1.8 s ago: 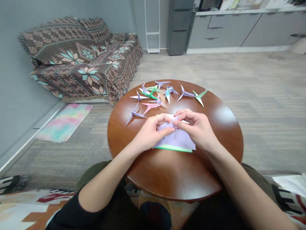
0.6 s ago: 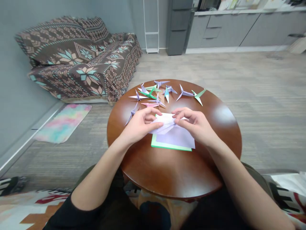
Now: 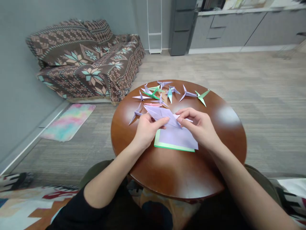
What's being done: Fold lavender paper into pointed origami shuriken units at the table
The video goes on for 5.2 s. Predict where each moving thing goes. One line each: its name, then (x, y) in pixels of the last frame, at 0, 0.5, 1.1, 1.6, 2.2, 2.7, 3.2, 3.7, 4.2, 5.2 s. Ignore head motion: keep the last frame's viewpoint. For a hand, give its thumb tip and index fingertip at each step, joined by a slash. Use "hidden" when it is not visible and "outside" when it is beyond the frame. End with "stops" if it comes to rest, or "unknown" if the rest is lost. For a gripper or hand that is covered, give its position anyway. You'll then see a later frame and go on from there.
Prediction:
folded lavender origami paper: (164, 116) (173, 125) (175, 115) (171, 114) (175, 112) (174, 114) (174, 115) (171, 112) (172, 113) (174, 111)
left hand: (173, 119)/(169, 116) (180, 130)/(178, 131) (178, 120)/(179, 116) (169, 114)/(162, 100) (174, 121)/(172, 118) (173, 117)/(170, 120) (176, 120)/(170, 123) (174, 118)/(171, 112) (175, 118)/(169, 114) (173, 118)/(173, 115)
right hand: (177, 120)/(179, 122) (174, 124)/(179, 129) (181, 119)/(183, 124) (173, 123)/(177, 122) (177, 121)/(181, 119) (176, 120)/(180, 124) (174, 121)/(183, 126) (176, 122)/(182, 122) (176, 121)/(183, 125) (181, 116)/(183, 122)

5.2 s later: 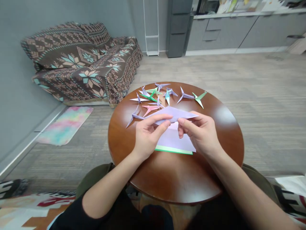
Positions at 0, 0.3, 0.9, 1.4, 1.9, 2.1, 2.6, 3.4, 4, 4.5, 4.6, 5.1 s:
folded lavender origami paper: (171, 114) (168, 123) (165, 132) (168, 129) (172, 145) (178, 139) (179, 138) (178, 138) (177, 138) (177, 138) (177, 138) (173, 135)
left hand: (170, 121)/(170, 118) (169, 128)/(168, 114) (163, 135)/(163, 132) (173, 134)/(168, 125) (176, 129)/(171, 128) (176, 127)/(169, 129) (177, 127)/(170, 129) (176, 125)/(169, 127) (165, 118)/(164, 126) (176, 128)/(170, 129) (174, 132)/(170, 130) (171, 129)/(167, 128)
right hand: (178, 119)/(180, 124) (172, 126)/(179, 131) (168, 133)/(174, 131) (172, 125)/(175, 126) (169, 134)/(175, 135) (171, 127)/(174, 131) (171, 129)/(175, 132) (170, 127)/(173, 132) (170, 129)/(173, 134) stops

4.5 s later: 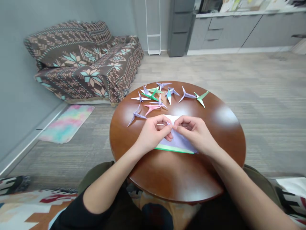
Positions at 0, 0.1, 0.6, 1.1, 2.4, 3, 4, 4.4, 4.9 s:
folded lavender origami paper: (179, 137) (179, 137) (175, 134) (171, 131) (176, 121) (167, 115) (171, 115) (168, 122) (172, 122)
left hand: (178, 127)/(172, 128) (176, 131)/(172, 129) (173, 128)/(169, 127) (174, 124)/(169, 128) (178, 131)/(173, 128) (171, 120)/(166, 120) (167, 117)/(163, 116) (169, 121)/(165, 118) (172, 118)/(171, 122)
right hand: (172, 128)/(175, 132) (173, 130)/(174, 133) (173, 129)/(175, 132) (172, 127)/(174, 133) (174, 125)/(180, 129) (174, 125)/(177, 129) (179, 117)/(186, 103) (173, 129)/(173, 126) (174, 127)/(174, 127)

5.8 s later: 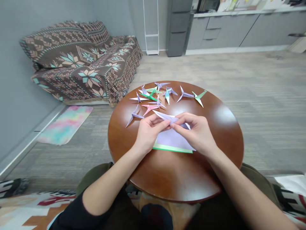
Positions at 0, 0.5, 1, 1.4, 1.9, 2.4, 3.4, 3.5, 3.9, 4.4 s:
folded lavender origami paper: (171, 120) (169, 122) (172, 132) (169, 132) (172, 128) (170, 129) (171, 126) (172, 126) (171, 126) (168, 135)
left hand: (173, 122)/(170, 117) (173, 122)/(167, 119) (181, 128)/(177, 131) (178, 125)/(177, 136) (181, 127)/(178, 138) (175, 123)/(175, 135) (175, 125)/(173, 138) (176, 125)/(174, 138) (176, 125)/(173, 136) (180, 127)/(177, 140)
right hand: (172, 126)/(174, 129) (169, 126)/(179, 123) (172, 121)/(176, 125) (177, 116)/(177, 125) (171, 121)/(176, 129) (173, 119)/(173, 126) (170, 121)/(173, 127) (171, 120)/(173, 128) (171, 121)/(174, 127) (175, 116)/(177, 126)

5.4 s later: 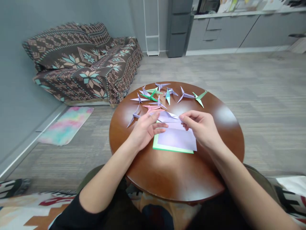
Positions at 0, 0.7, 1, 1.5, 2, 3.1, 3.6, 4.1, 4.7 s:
folded lavender origami paper: (167, 118) (168, 125) (166, 125) (161, 121) (156, 115) (169, 125) (174, 126) (170, 130) (170, 132)
left hand: (163, 112)/(164, 112) (174, 121)/(165, 128) (171, 120)/(166, 121) (164, 111)/(157, 115) (166, 115)/(161, 119) (180, 130)/(174, 134) (178, 135)/(170, 139) (169, 139)/(163, 143) (171, 128)/(164, 132)
right hand: (179, 116)/(180, 122) (172, 123)/(174, 128) (173, 126)/(175, 130) (176, 128)/(175, 130) (178, 128)/(177, 129) (173, 125)/(175, 128) (176, 135)/(174, 135) (176, 122)/(175, 119) (167, 132)/(171, 132)

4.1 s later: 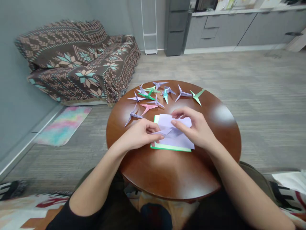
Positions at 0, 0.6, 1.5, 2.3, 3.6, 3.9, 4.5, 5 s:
folded lavender origami paper: (168, 130) (167, 131) (170, 124) (169, 127) (167, 124) (167, 125) (171, 119) (171, 127)
left hand: (167, 138)/(160, 142) (168, 127)/(162, 131) (163, 118)/(160, 120) (170, 125)/(166, 123) (173, 126)/(168, 128) (171, 124)/(165, 124) (171, 125)/(169, 123) (178, 129)/(176, 136)
right hand: (173, 121)/(173, 119) (165, 131)/(168, 132) (169, 126)/(172, 130) (168, 126)/(168, 132) (169, 123)/(171, 128) (173, 126)/(173, 129) (176, 116)/(183, 112) (170, 125)/(172, 128)

